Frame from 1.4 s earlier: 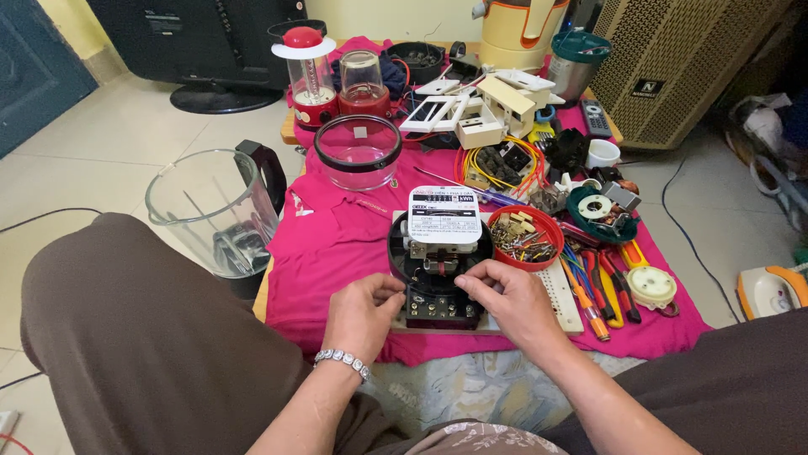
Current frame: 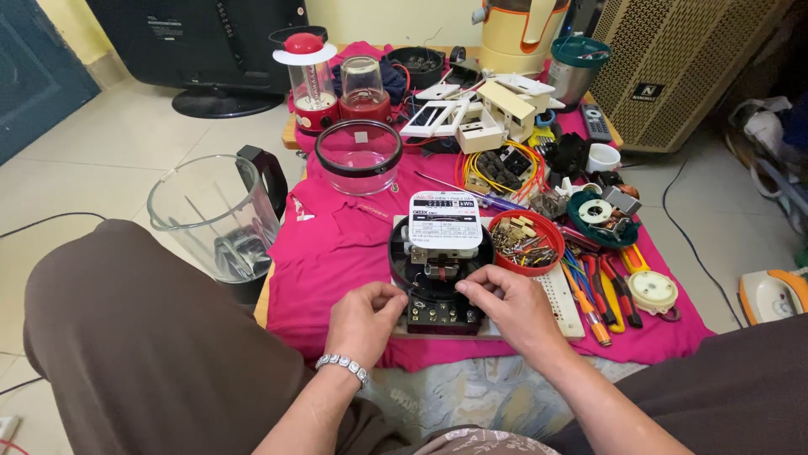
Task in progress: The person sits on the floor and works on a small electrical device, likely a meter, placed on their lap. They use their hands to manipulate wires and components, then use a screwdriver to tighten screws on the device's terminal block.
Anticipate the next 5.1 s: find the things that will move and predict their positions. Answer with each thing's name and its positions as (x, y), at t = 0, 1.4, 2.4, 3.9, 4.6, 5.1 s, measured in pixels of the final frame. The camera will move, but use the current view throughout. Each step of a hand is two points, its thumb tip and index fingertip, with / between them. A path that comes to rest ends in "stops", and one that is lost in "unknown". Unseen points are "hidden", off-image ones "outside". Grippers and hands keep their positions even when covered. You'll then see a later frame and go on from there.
left hand: (402, 305)/(406, 303) (437, 296)/(440, 282) (387, 268)/(389, 257) (384, 309)/(380, 297) (393, 327)/(382, 285) (394, 321)/(385, 284)
right hand: (465, 290)/(464, 293) (451, 296)/(441, 282) (550, 241)/(543, 232) (530, 235)/(532, 231) (547, 240)/(546, 237) (544, 242)/(545, 239)

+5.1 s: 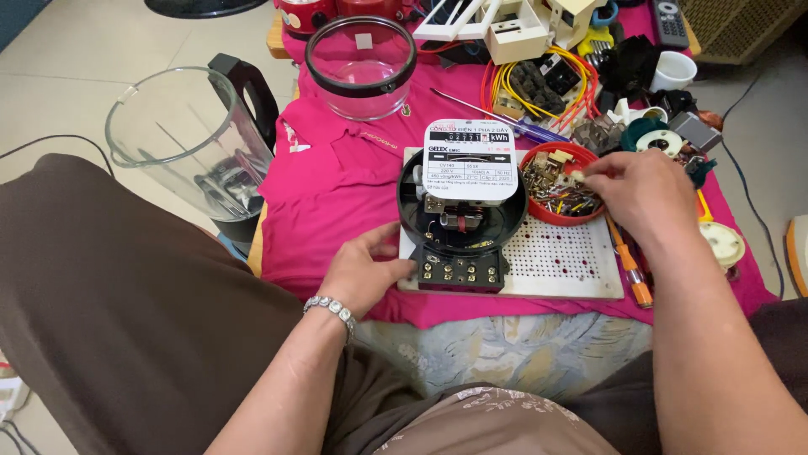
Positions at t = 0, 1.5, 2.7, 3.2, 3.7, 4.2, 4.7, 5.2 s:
small metal screw: hidden hidden (439, 259) (417, 251) (404, 252) (405, 259) hidden hidden
left hand: (406, 271)/(396, 227) (397, 246)/(396, 230) (388, 242)/(396, 234) (401, 270)/(405, 247) (404, 263)/(408, 251) (398, 273)/(402, 258) (396, 276)/(406, 260) (403, 271)/(406, 257)
right hand: (592, 182)/(593, 177) (569, 171)/(569, 167) (451, 267)/(450, 262) (435, 254)/(431, 253) (418, 261)/(413, 254) (415, 249)/(415, 253) (415, 250)/(428, 249) (410, 252)/(421, 249)

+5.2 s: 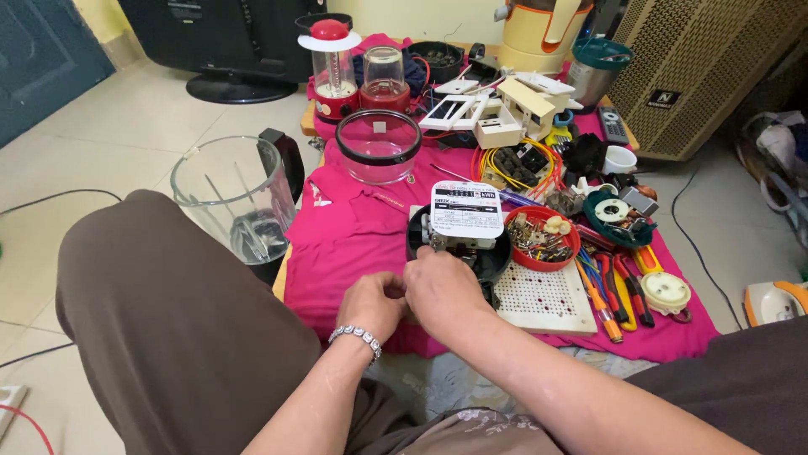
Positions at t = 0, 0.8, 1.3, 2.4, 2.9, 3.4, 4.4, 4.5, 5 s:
right hand: (412, 286)/(422, 285) (421, 286)/(424, 278) (418, 285)/(422, 273) (425, 284)/(428, 280) (464, 289)/(465, 285) (505, 295)/(501, 291) (611, 266)/(614, 264) (607, 247)/(606, 246) (538, 201)/(540, 202)

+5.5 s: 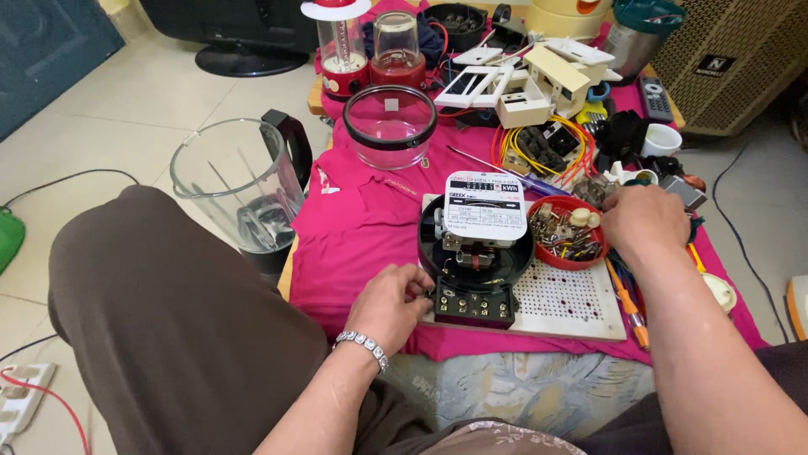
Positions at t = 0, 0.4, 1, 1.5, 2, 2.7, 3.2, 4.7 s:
red-handled screwdriver: hidden hidden hidden hidden (597, 199) (657, 185) (756, 183) (464, 217)
right hand: (620, 219)/(607, 207) (622, 217)/(611, 203) (615, 221)/(616, 212) (613, 219)/(618, 210) (614, 213)/(618, 205) (681, 197)/(671, 179) (796, 162)/(769, 163) (459, 195)/(451, 184)

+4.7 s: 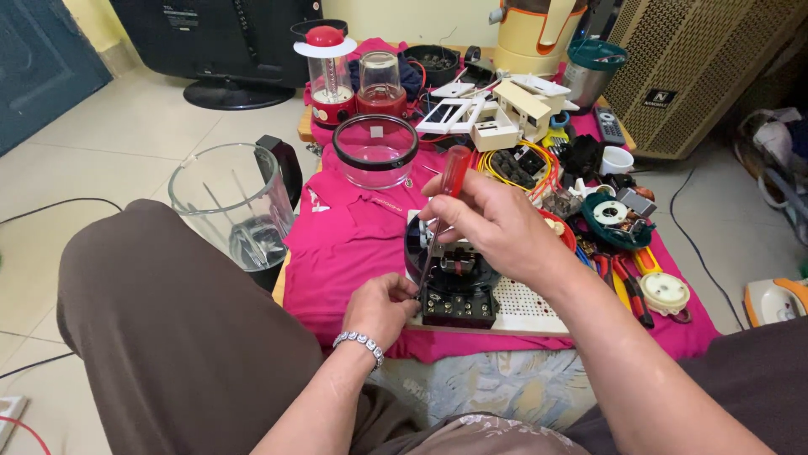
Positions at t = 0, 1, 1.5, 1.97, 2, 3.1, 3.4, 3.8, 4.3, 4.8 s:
left hand: (412, 310)/(414, 297) (413, 305)/(417, 294) (433, 274)/(428, 263) (432, 274)/(431, 265) (432, 274)/(431, 265) (430, 274)/(435, 265) (430, 273)/(434, 264) (440, 265)/(435, 248) (435, 253)/(435, 247) (410, 295)/(415, 287)
right hand: (436, 200)/(429, 192) (431, 218)/(444, 195) (416, 223)/(440, 202) (428, 209)/(441, 184) (427, 209)/(444, 185) (431, 227)/(435, 213) (430, 159)/(422, 119) (430, 112)/(420, 153) (426, 107)/(442, 177) (408, 164)/(386, 147)

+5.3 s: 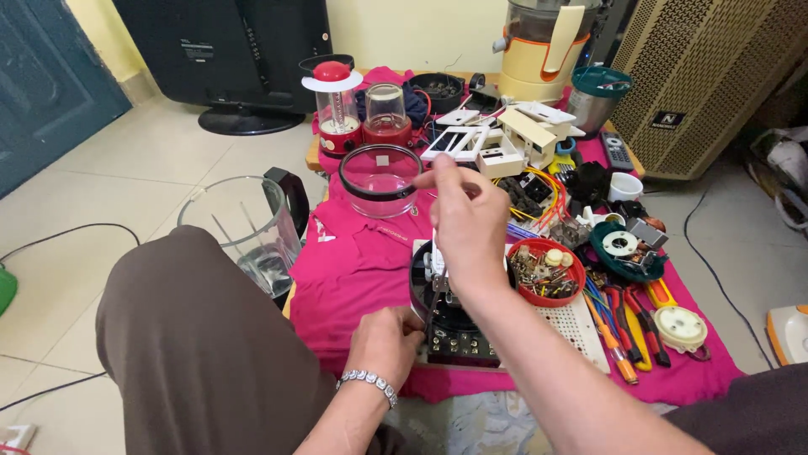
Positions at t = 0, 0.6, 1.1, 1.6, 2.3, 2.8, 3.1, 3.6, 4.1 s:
red-handled screwdriver: (441, 265) (426, 261) (437, 272) (432, 265) (439, 258) (421, 258) (432, 252) (436, 260) (429, 269)
right hand: (445, 159)/(416, 189) (396, 202)/(410, 219) (404, 228)/(384, 237) (427, 198)/(397, 187) (410, 207)/(451, 240) (417, 249)/(411, 237) (418, 234)/(435, 217) (432, 263)/(429, 239) (435, 275)/(439, 273)

